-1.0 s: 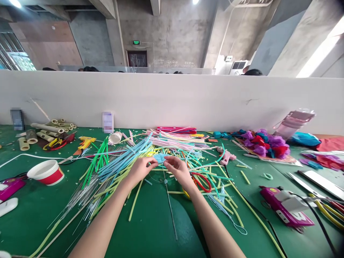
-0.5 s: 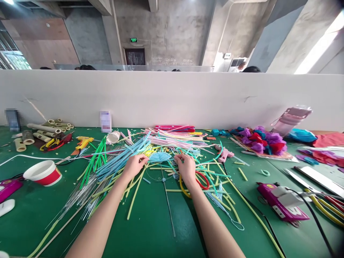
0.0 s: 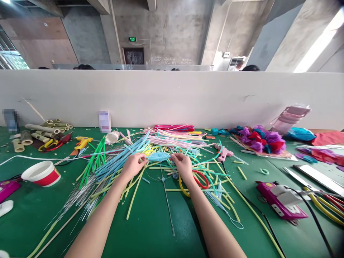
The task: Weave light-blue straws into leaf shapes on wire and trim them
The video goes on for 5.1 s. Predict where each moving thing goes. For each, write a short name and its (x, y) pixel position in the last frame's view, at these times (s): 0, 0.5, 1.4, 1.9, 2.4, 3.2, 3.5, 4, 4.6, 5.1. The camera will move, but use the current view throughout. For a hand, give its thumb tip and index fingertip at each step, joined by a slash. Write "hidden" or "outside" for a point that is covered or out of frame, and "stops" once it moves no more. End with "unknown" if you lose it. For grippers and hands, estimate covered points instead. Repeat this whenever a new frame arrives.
left hand: (147, 160)/(147, 159) (132, 156)/(132, 157) (147, 161)/(147, 162) (135, 153)/(136, 149) (161, 174)/(156, 179) (157, 167)/(156, 172) (157, 166)/(155, 172) (160, 169)/(159, 174) (148, 165)/(149, 165) (149, 164)/(150, 164)
right hand: (172, 154)/(171, 157) (164, 157)/(163, 152) (197, 146)/(189, 149) (195, 147)/(190, 150) (197, 148)/(194, 146) (201, 148)/(196, 146) (194, 151)/(189, 147) (186, 149)/(182, 151) (195, 149)/(190, 152) (193, 150)/(189, 153)

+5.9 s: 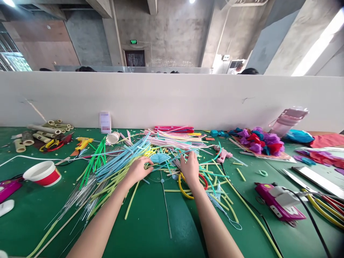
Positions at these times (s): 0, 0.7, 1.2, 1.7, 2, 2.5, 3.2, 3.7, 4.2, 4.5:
light-blue woven straw leaf on wire: (160, 158) (159, 159) (160, 159) (160, 162) (158, 167) (159, 167) (158, 169) (161, 169) stops
left hand: (152, 167)/(153, 166) (150, 161)/(150, 162) (154, 159)/(153, 161) (152, 159)/(153, 159) (154, 164)/(154, 164) (157, 163)/(159, 163) (160, 163)/(159, 162) (162, 164)/(160, 158) (160, 163)/(158, 163) (162, 165)/(162, 163)
right hand: (183, 156)/(184, 152) (172, 160)/(169, 160) (169, 163)/(167, 163) (168, 162)/(166, 165) (163, 166)/(164, 170) (162, 163)/(163, 163) (160, 164)/(160, 168) (161, 162)/(163, 163) (162, 160)/(166, 162) (161, 160)/(163, 164)

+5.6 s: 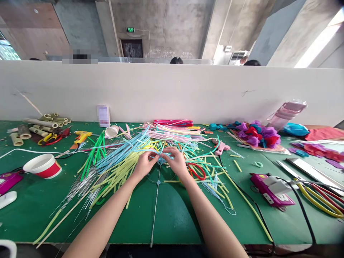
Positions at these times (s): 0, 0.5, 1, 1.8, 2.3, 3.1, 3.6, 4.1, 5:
light-blue woven straw leaf on wire: (162, 160) (162, 159) (165, 158) (162, 157) (162, 143) (159, 142) (155, 145) (150, 143) (154, 146)
left hand: (160, 155)/(159, 156) (160, 155)/(159, 156) (160, 155)/(159, 156) (158, 152)/(158, 152) (142, 145)/(142, 146) (142, 143)/(141, 145) (150, 148)/(146, 141) (144, 147)/(141, 142) (149, 149)/(146, 144)
right hand: (162, 153)/(161, 152) (164, 153)/(164, 154) (179, 144)/(173, 150) (163, 150)/(163, 154) (178, 144)/(174, 149) (180, 143)/(176, 150) (175, 144)/(173, 150) (177, 143)/(174, 148) (173, 145)/(172, 148)

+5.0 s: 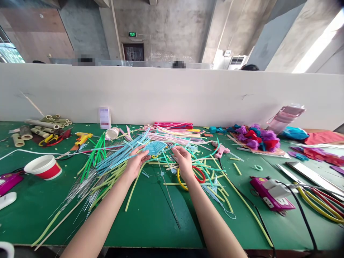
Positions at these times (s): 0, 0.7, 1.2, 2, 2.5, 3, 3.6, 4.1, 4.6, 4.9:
light-blue woven straw leaf on wire: (154, 148) (159, 152) (162, 158) stops
scissors with red and yellow handles: (193, 174) (193, 174) (193, 174) (193, 174) (193, 174) (193, 174) (193, 174) (193, 174) (193, 174) (185, 171)
left hand: (149, 151)/(146, 146) (139, 146)/(132, 142) (166, 160)/(164, 158) (162, 158)/(163, 162) (161, 158)/(161, 161) (160, 158)/(162, 160) (160, 157)/(161, 159) (160, 158)/(161, 159) (160, 157)/(159, 159) (155, 155)/(156, 157)
right hand: (173, 147)/(172, 150) (174, 151)/(173, 152) (164, 155)/(163, 156) (163, 154)/(161, 156) (163, 154)/(161, 156) (162, 155)/(162, 157) (164, 157)/(163, 158) (170, 153)/(168, 155) (177, 152)/(176, 152) (185, 167)/(189, 164)

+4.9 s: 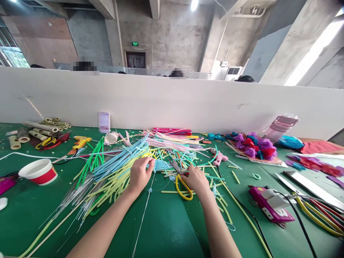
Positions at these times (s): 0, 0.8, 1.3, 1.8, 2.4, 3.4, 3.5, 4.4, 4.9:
scissors with red and yellow handles: (184, 178) (185, 168) (181, 158) (178, 168) (175, 168) stops
left hand: (154, 161)/(154, 164) (154, 160)/(153, 163) (148, 155)/(151, 159) (154, 160)/(158, 164) stops
right hand: (184, 174)/(188, 171) (182, 169)/(189, 161) (181, 162)/(180, 150) (180, 169)/(176, 164) (173, 171)/(172, 164) (174, 169)/(173, 164) (174, 170)/(172, 164) stops

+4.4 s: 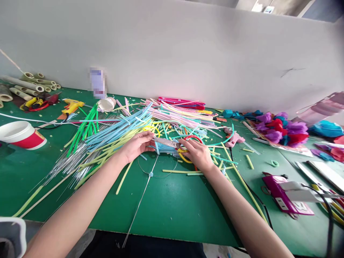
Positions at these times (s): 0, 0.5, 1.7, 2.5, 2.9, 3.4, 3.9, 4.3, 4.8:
light-blue woven straw leaf on wire: (164, 148) (164, 148) (164, 148) (164, 148) (163, 147) (162, 146) (162, 146) (162, 145) (162, 137)
scissors with red and yellow handles: (181, 146) (181, 146) (180, 147) (180, 147) (180, 147) (192, 141) (203, 150) stops
left hand: (155, 136)/(153, 136) (154, 137)/(153, 136) (156, 133)/(155, 137) (156, 133)/(154, 137) (156, 133)/(154, 137) (153, 129)/(156, 135) (156, 151)/(156, 150) (156, 150)/(155, 150) (155, 143)/(153, 146)
right hand: (180, 149)/(178, 142) (178, 151)/(178, 143) (181, 149)/(179, 143) (180, 149)/(179, 144) (180, 150)/(178, 143) (194, 141)/(194, 136) (176, 152)/(168, 148) (165, 151)/(166, 152) (173, 142)/(175, 144)

